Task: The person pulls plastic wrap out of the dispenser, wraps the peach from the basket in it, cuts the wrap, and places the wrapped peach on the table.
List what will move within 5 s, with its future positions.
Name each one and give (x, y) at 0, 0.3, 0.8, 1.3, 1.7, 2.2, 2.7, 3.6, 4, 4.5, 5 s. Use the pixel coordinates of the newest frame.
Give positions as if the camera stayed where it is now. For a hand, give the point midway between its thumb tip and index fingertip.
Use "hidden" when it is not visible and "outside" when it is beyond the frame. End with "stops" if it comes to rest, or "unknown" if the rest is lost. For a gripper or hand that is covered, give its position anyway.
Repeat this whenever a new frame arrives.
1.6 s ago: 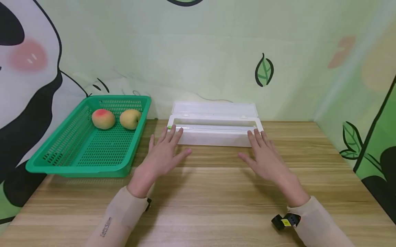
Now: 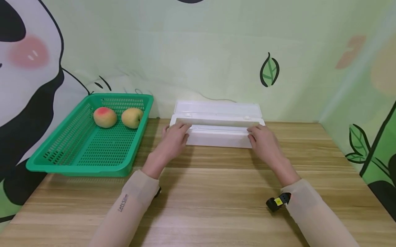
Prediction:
left hand: (189, 130) (188, 130) (189, 129) (188, 128) (188, 126) (188, 124) (188, 122) (188, 118) stops
right hand: (242, 133) (242, 134) (242, 134) (242, 133) (243, 131) (243, 129) (244, 124) (244, 120) (242, 125) stops

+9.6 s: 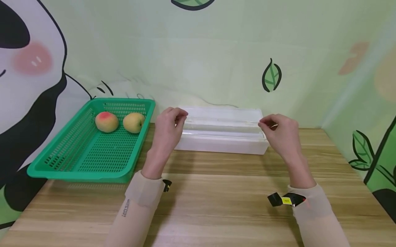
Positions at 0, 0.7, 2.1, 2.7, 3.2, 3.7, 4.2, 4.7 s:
right hand: (253, 123) (254, 123) (259, 121) (261, 120) (263, 119) (265, 119) (267, 122) (269, 123)

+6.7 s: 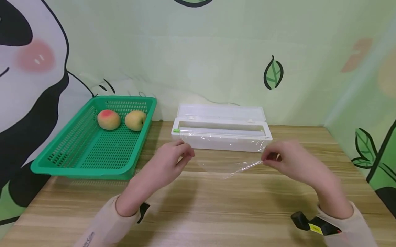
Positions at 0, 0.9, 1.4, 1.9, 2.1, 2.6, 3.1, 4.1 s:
clear plastic wrap: (224, 155) (223, 159) stops
right hand: (256, 161) (250, 167) (253, 177) (250, 182) (251, 179) (251, 172) (254, 148) (255, 142)

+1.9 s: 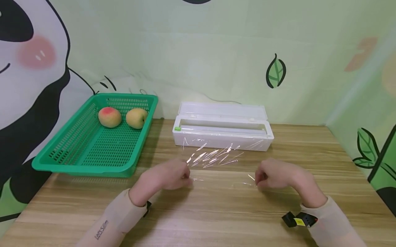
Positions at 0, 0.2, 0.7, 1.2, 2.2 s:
left hand: (187, 179) (187, 178) (188, 169) (173, 145) (147, 110)
right hand: (251, 181) (252, 178) (253, 171) (255, 147) (257, 141)

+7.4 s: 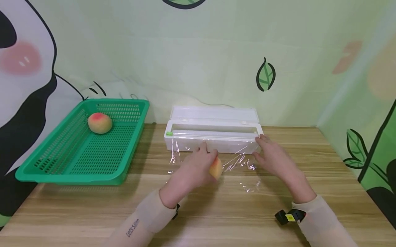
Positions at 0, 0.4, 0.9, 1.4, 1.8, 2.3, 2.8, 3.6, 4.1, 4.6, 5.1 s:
clear plastic wrap: (223, 163) (223, 163) (223, 163) (220, 159) (218, 159) (218, 157) (215, 154) (214, 153) (214, 150) (213, 148) (214, 146)
yellow-red peach: (212, 168) (214, 174) (213, 175) (213, 175) (214, 175) (214, 174) (216, 171) (217, 164) (216, 160) (217, 158) (216, 155)
left hand: (213, 166) (215, 170) (214, 168) (212, 168) (212, 167) (213, 167) (214, 171) (214, 159) (213, 155) (213, 154) (212, 151)
right hand: (249, 144) (247, 142) (230, 182) (225, 188) (225, 187) (227, 183) (225, 176) (225, 170) (215, 172) (215, 167) (216, 164)

